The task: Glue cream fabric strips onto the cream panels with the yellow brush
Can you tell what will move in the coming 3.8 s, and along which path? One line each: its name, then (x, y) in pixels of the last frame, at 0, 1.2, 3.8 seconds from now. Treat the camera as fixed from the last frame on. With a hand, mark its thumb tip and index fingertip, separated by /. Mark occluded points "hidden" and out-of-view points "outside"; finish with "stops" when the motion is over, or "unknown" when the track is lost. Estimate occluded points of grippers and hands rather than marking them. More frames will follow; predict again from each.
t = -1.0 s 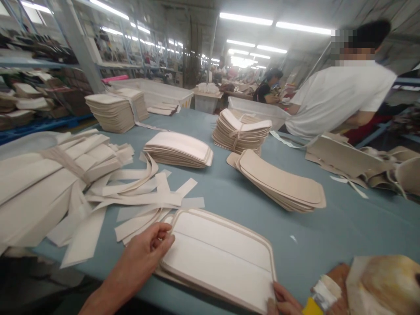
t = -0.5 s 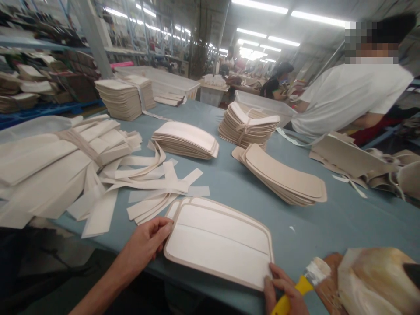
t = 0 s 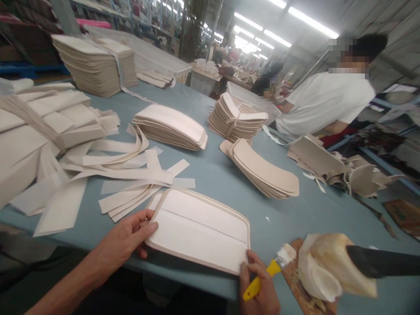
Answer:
yellow glue brush: (268, 273) (208, 248) (268, 236)
left hand: (167, 226)/(164, 223) (151, 238)/(158, 231) (158, 242)/(164, 226)
right hand: (244, 265)/(246, 266) (226, 235)/(208, 242) (269, 217)/(267, 241)

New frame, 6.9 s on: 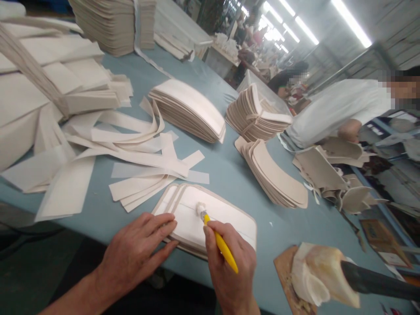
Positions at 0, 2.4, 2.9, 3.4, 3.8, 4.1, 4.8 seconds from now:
yellow glue brush: (215, 234) hidden hidden hidden (254, 219) (238, 230) (233, 207)
thin cream fabric strip: (159, 174) (159, 174) (157, 142) (188, 162) (212, 217) (194, 232) (207, 218)
left hand: (171, 237)/(177, 226) (150, 186)/(146, 175) (149, 142)/(145, 148) (177, 159)/(184, 148) (188, 211)/(213, 203) (168, 213)/(180, 194) (167, 239)/(181, 233)

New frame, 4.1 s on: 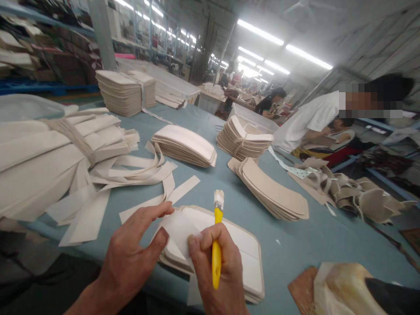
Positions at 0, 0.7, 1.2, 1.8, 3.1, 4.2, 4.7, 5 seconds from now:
yellow glue brush: (217, 234) (223, 221) (222, 219) (223, 218) (208, 217) (204, 216) stops
thin cream fabric strip: (184, 241) (200, 233) (199, 234) (201, 232) (192, 238) (189, 236) (189, 232) (189, 232)
left hand: (162, 226)/(172, 210) (166, 255)/(177, 249) (172, 251)/(182, 245) (171, 251)/(180, 244) (172, 252)/(179, 247) stops
right hand: (192, 237)/(202, 254) (211, 234)/(221, 241) (211, 233)/(220, 238) (213, 228)/(220, 235) (200, 229)/(198, 233) (193, 226)/(195, 230) stops

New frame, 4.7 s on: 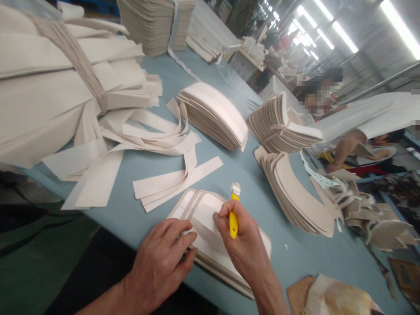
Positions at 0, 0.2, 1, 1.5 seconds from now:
left hand: (191, 241)/(198, 239) (191, 240)/(198, 239) (191, 241)/(197, 239) (191, 239)/(198, 229)

